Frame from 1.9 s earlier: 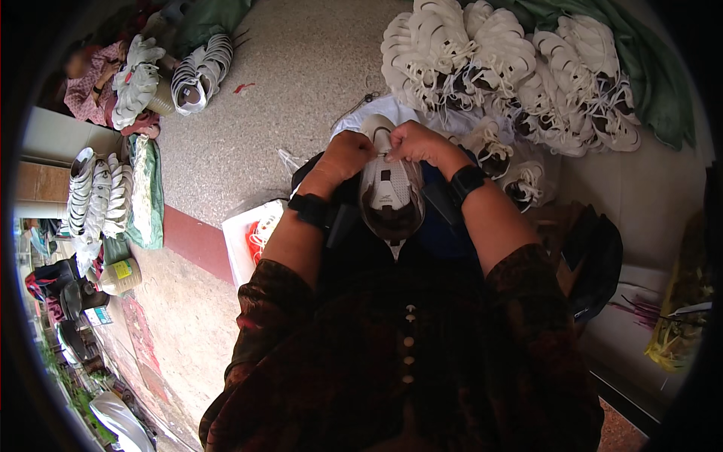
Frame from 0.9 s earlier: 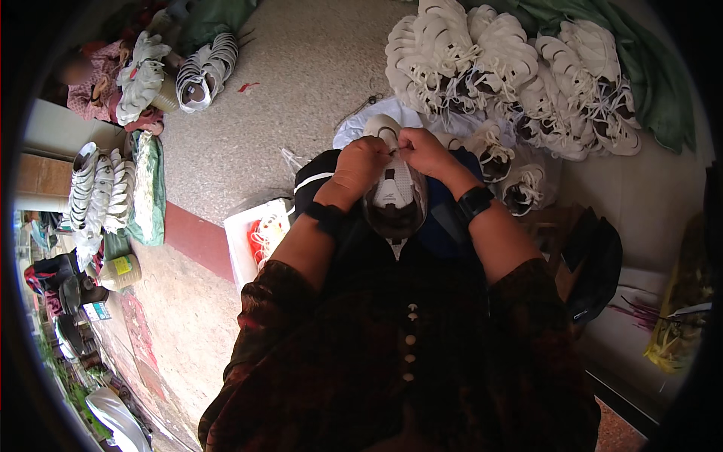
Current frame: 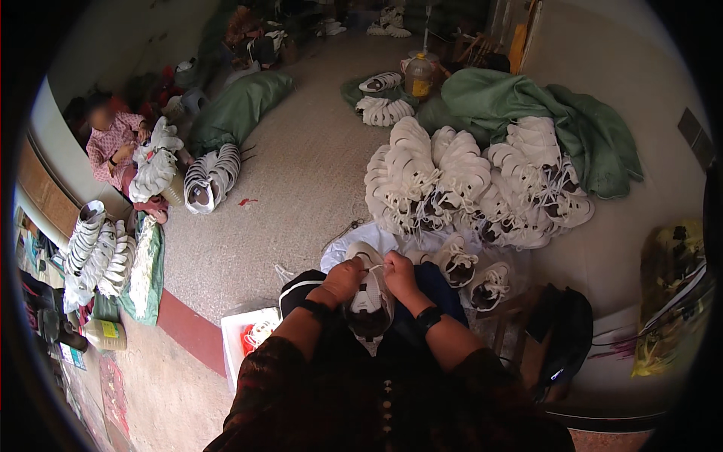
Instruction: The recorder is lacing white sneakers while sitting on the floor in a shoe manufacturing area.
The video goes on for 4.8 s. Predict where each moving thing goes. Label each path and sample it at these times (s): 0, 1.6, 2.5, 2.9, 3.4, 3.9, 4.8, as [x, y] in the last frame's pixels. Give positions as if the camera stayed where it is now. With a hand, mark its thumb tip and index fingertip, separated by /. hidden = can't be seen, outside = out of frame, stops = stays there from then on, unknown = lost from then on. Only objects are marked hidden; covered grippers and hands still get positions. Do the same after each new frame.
white sneaker: [367, 294] [367, 278] [368, 289] [373, 288] [378, 286] [373, 289] [372, 284]
white shoelace: [375, 268] [359, 265] [362, 268] [367, 269] [368, 267] [367, 272] [350, 268]
left hand: [365, 273]/[360, 270] [193, 341]/[190, 344] [350, 281]/[349, 283] [373, 282]/[369, 282] [376, 281]/[377, 277] [372, 282]/[375, 278] [341, 277]/[342, 276]
right hand: [384, 264]/[384, 262] [511, 248]/[516, 247] [375, 262]/[381, 261] [378, 273]/[381, 265] [384, 277]/[384, 271] [383, 276]/[383, 276] [367, 279]/[367, 277]

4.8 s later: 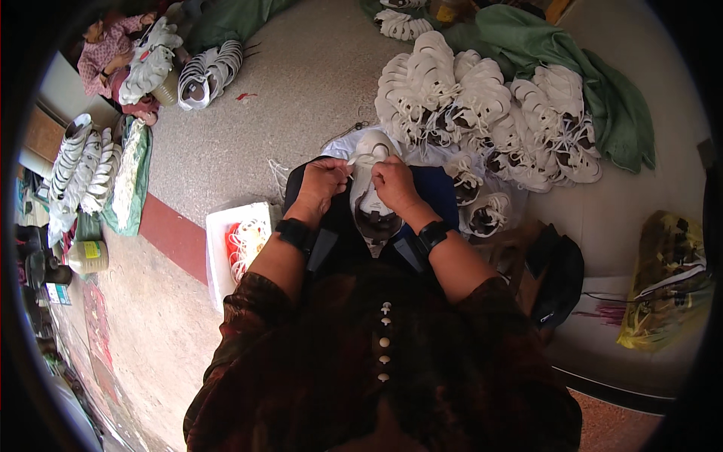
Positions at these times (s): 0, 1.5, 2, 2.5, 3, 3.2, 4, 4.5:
white shoelace: [359, 162] [378, 159] [373, 170] [416, 156] [418, 177] [414, 186] [371, 188] [395, 170]
left hand: [349, 170]/[350, 169] [372, 178]/[367, 174] [363, 182]/[365, 178] [373, 182]/[374, 174] [388, 215]/[397, 210] [389, 195]/[389, 194] [365, 186]/[367, 182] [371, 213]/[379, 200]
right hand: [375, 176]/[376, 175] [377, 175]/[376, 172] [375, 186]/[375, 185] [481, 136]/[477, 140] [447, 156]/[444, 149] [429, 166]/[426, 160] [374, 198]/[375, 205] [401, 143]/[401, 149]

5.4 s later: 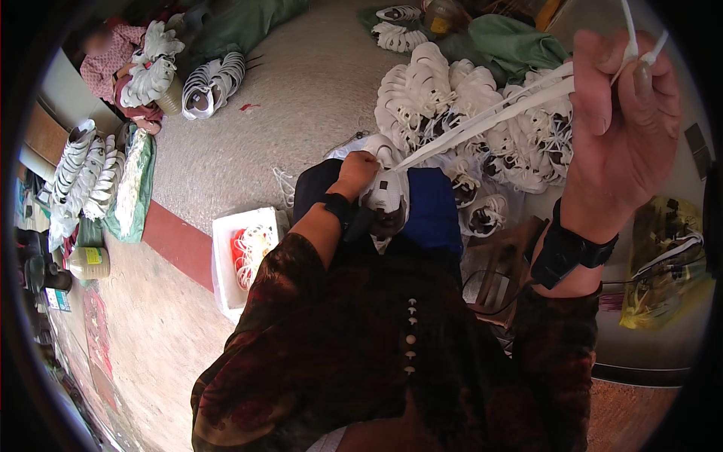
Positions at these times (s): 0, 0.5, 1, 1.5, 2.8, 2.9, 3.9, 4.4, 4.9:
white shoelace: [474, 127] [510, 128] [357, 199] [350, 206] [358, 204] [359, 196] [372, 181] stops
left hand: [377, 166]/[373, 167] [373, 158]/[372, 155] [397, 208]/[393, 205] [399, 205]/[390, 207] [370, 188]/[385, 173] [359, 177]/[375, 159] [376, 169]/[375, 166] [368, 174]/[364, 172] [360, 171]/[360, 166]
right hand: [634, 77]/[625, 57] [633, 63]/[598, 51] [404, 141]/[401, 139] [406, 174]/[404, 172] [401, 173]/[402, 175] [401, 176]/[402, 176] [401, 166]/[405, 171] [400, 174]/[407, 180] [403, 172]/[405, 175]

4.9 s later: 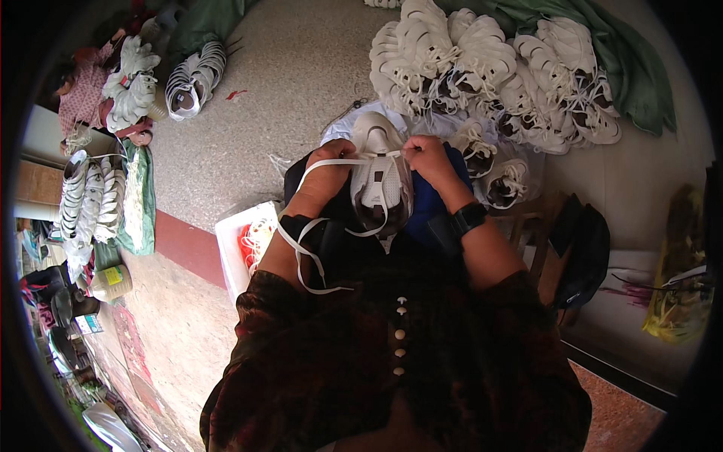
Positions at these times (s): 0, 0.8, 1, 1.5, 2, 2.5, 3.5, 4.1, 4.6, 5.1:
white shoelace: [366, 162] [347, 208] [346, 225] [377, 230] [399, 171] [381, 158] [383, 160] [380, 160] [380, 166] [372, 159]
left hand: [351, 159]/[351, 152] [363, 212]/[364, 208] [370, 226]/[372, 220] [379, 213]/[377, 189] [360, 187]/[358, 192] [293, 205]/[291, 204] [363, 171]/[362, 171] [358, 178]/[356, 177] [368, 201]/[375, 191] [341, 168]/[341, 165]
right hand: [402, 152]/[406, 155] [421, 149]/[420, 147] [402, 175]/[399, 166] [402, 187]/[397, 187] [458, 176]/[453, 193] [501, 177]/[498, 177] [410, 163]/[412, 160] [413, 178]/[407, 168] [412, 172]/[397, 160] [419, 167]/[399, 159]

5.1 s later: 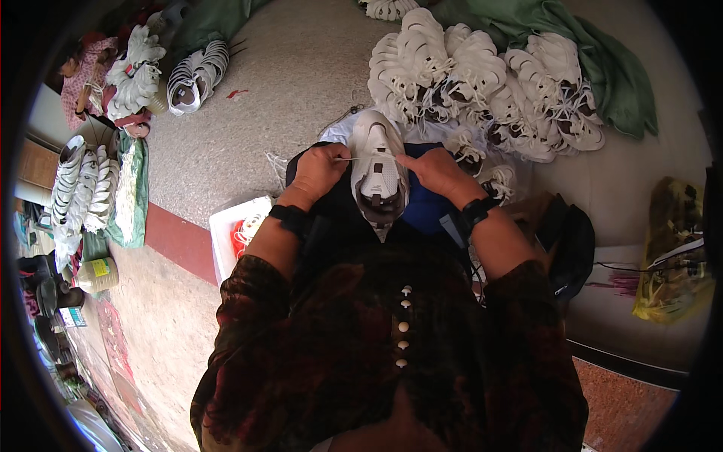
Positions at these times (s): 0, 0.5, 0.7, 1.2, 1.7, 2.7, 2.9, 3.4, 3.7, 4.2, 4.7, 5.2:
white shoelace: [373, 156] [375, 160] [371, 161] [373, 163] [371, 161] [390, 155] [363, 156] [364, 163] [391, 160] [374, 156] [376, 154] [382, 155]
left hand: [343, 163]/[344, 160] [240, 191]/[242, 185] [194, 220]/[194, 216] [190, 268]/[189, 266] [299, 194]/[301, 193] [382, 164]/[382, 161] [396, 165]/[396, 161] [407, 166]/[401, 164] [386, 180]/[384, 176] [368, 157]/[365, 155] [367, 153]/[364, 150] [373, 152]/[367, 150]
right hand: [416, 166]/[398, 158] [509, 145]/[511, 143] [579, 142]/[584, 147] [624, 170]/[626, 169] [425, 173]/[430, 174] [399, 161]/[403, 160] [398, 167]/[402, 160] [408, 161]/[404, 153] [408, 162]/[409, 158] [380, 171]/[380, 160] [380, 171]/[380, 159] [386, 171]/[382, 159]

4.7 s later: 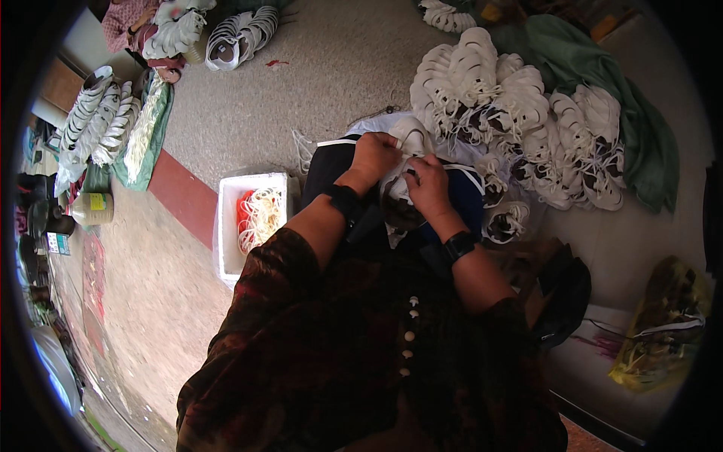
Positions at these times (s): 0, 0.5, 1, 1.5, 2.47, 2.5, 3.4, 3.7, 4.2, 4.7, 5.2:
white shoelace: [407, 158] [412, 160] [413, 156] [410, 152] [413, 157] [419, 154] [431, 155] [423, 166] [407, 165] [409, 159] [410, 165]
left hand: [397, 154]/[395, 150] [404, 155]/[398, 151] [407, 174]/[401, 169] [402, 163]/[400, 160] [388, 166]/[385, 159] [389, 166]/[385, 160] [411, 173]/[402, 169] [393, 171]/[380, 168] [238, 181]/[233, 174] [391, 153]/[393, 147] [394, 156]/[385, 159]
right hand: [407, 176]/[410, 164] [413, 177]/[412, 164] [409, 170]/[409, 165] [411, 162]/[411, 161] [440, 155]/[440, 159] [453, 153]/[451, 158] [466, 142]/[458, 146] [471, 150]/[468, 156] [519, 194]/[523, 192] [425, 158]/[424, 157] [426, 157]/[428, 167]

